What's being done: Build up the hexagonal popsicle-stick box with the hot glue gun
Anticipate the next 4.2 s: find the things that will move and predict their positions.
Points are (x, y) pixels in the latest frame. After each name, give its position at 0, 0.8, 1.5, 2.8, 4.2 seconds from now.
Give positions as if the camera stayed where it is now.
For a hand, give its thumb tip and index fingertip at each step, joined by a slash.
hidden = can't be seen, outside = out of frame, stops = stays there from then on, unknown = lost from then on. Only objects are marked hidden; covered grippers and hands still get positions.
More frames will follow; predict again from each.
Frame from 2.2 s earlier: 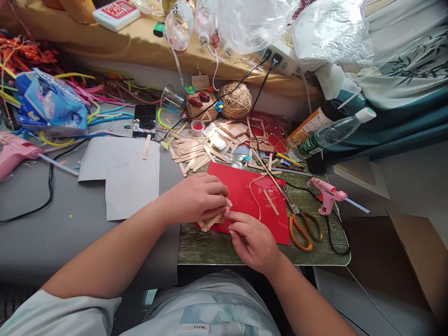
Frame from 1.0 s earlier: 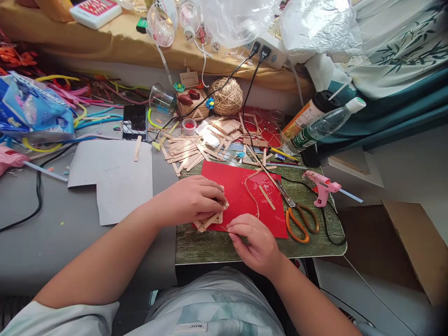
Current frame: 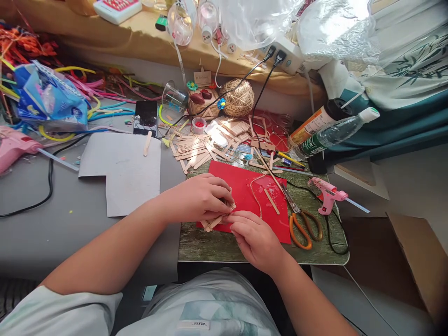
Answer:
pink hot glue gun: (329, 191) (329, 191) (329, 191) (352, 201) (256, 244)
length of jute twine: (258, 203) (267, 205) (276, 206) (281, 227) (281, 227)
left hand: (224, 215)/(232, 216) (217, 202)/(220, 199) (222, 204)/(228, 211) (218, 200)/(225, 208) (220, 199)/(224, 201)
right hand: (236, 233)/(225, 232) (236, 231)/(226, 228) (248, 222)/(244, 221) (338, 201)/(335, 198) (253, 248)/(253, 252)

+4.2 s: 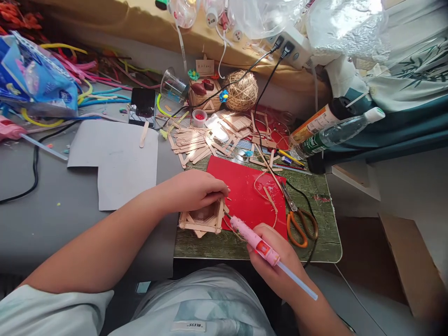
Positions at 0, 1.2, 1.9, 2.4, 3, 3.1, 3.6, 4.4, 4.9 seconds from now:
pink hot glue gun: (256, 243) (253, 244) (255, 246) (295, 217) (292, 192) stops
length of jute twine: (273, 207) (273, 207) (273, 207) (273, 207) (273, 207) (273, 207) (273, 207) (284, 218) (283, 220)
left hand: (220, 195)/(223, 198) (220, 195)/(224, 197) (220, 195)/(224, 198) (220, 194)/(225, 197) (220, 194)/(225, 197) (221, 194)/(226, 197) (222, 194)/(226, 197) (216, 198)/(224, 198) (224, 205)/(224, 200)
right hand: (251, 246)/(251, 251) (250, 249)/(249, 251) (252, 250)/(253, 254) (287, 223)/(278, 212) (285, 198)/(286, 195) (285, 201)/(289, 194) (239, 215)/(235, 211) (231, 210)/(231, 214) (231, 216)/(229, 223)

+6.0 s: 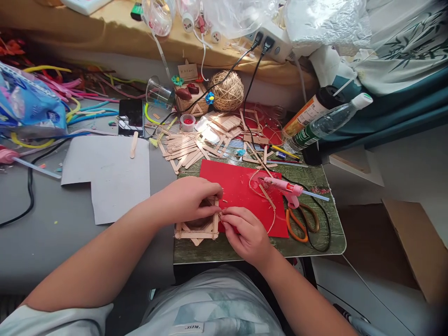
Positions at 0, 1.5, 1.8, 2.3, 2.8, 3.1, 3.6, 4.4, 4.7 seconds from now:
length of jute twine: (274, 216) (274, 216) (275, 220) (278, 218) (277, 224) (276, 223) (275, 226) (273, 213) (252, 200)
right hand: (228, 225)/(219, 220) (230, 225)/(228, 226) (229, 236)/(231, 230) (249, 236)/(247, 238) (228, 230)/(230, 232) (230, 227)/(230, 231) (234, 232)/(231, 234) (234, 227)/(229, 233) (225, 218)/(222, 223)

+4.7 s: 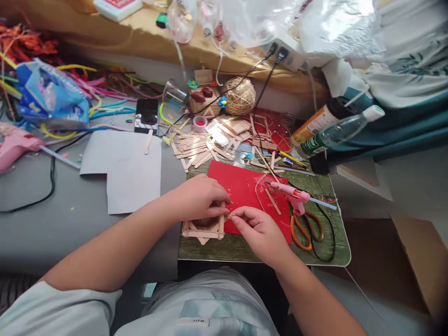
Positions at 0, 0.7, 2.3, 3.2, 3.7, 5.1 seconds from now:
orange-handled scissors: (302, 222) (302, 222) (301, 222) (301, 217) (304, 230) (264, 236)
right hand: (232, 217)/(228, 222) (230, 214)/(228, 220) (302, 220)/(307, 207) (297, 221)/(299, 211) (311, 241)/(319, 228) (261, 253)/(272, 238)

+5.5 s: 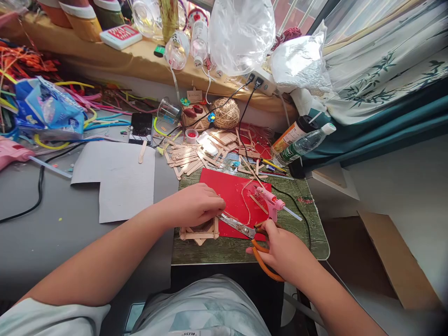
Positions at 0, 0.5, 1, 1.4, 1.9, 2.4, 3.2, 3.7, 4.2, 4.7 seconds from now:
pink hot glue gun: (270, 201) (270, 201) (270, 201) (270, 201) (270, 201) (270, 201) (270, 201) (270, 201) (282, 199) (260, 236)
orange-handled scissors: (253, 235) (251, 235) (248, 235) (242, 236) (242, 235) (243, 234) (313, 239) (300, 227) (294, 226) (294, 226)
popsicle-stick box: (200, 228) (200, 228) (200, 226) (200, 225) (200, 224) (200, 224) (199, 218) (199, 218) (200, 224) (200, 226)
length of jute twine: (248, 210) (248, 210) (248, 210) (249, 212) (252, 213) (249, 213) (243, 202) (242, 186) stops
right hand: (249, 248)/(260, 236) (249, 245)/(257, 234) (247, 245)/(255, 235) (241, 246)/(250, 236) (239, 245)/(249, 235) (242, 244)/(250, 237) (304, 245)/(318, 248) (300, 233)/(304, 228) (275, 205)/(273, 203) (255, 243)/(249, 239)

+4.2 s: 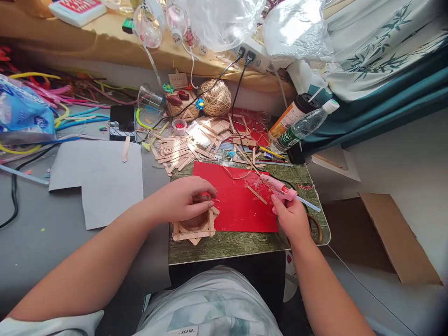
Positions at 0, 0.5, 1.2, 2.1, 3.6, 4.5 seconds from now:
pink hot glue gun: (280, 189) (256, 231) (248, 233) (247, 235) (256, 200) (256, 200)
right hand: (273, 195)/(271, 193) (252, 239)/(246, 234) (246, 238)/(243, 238) (245, 242)/(246, 244) (236, 232)/(229, 219) (227, 222)/(215, 209)

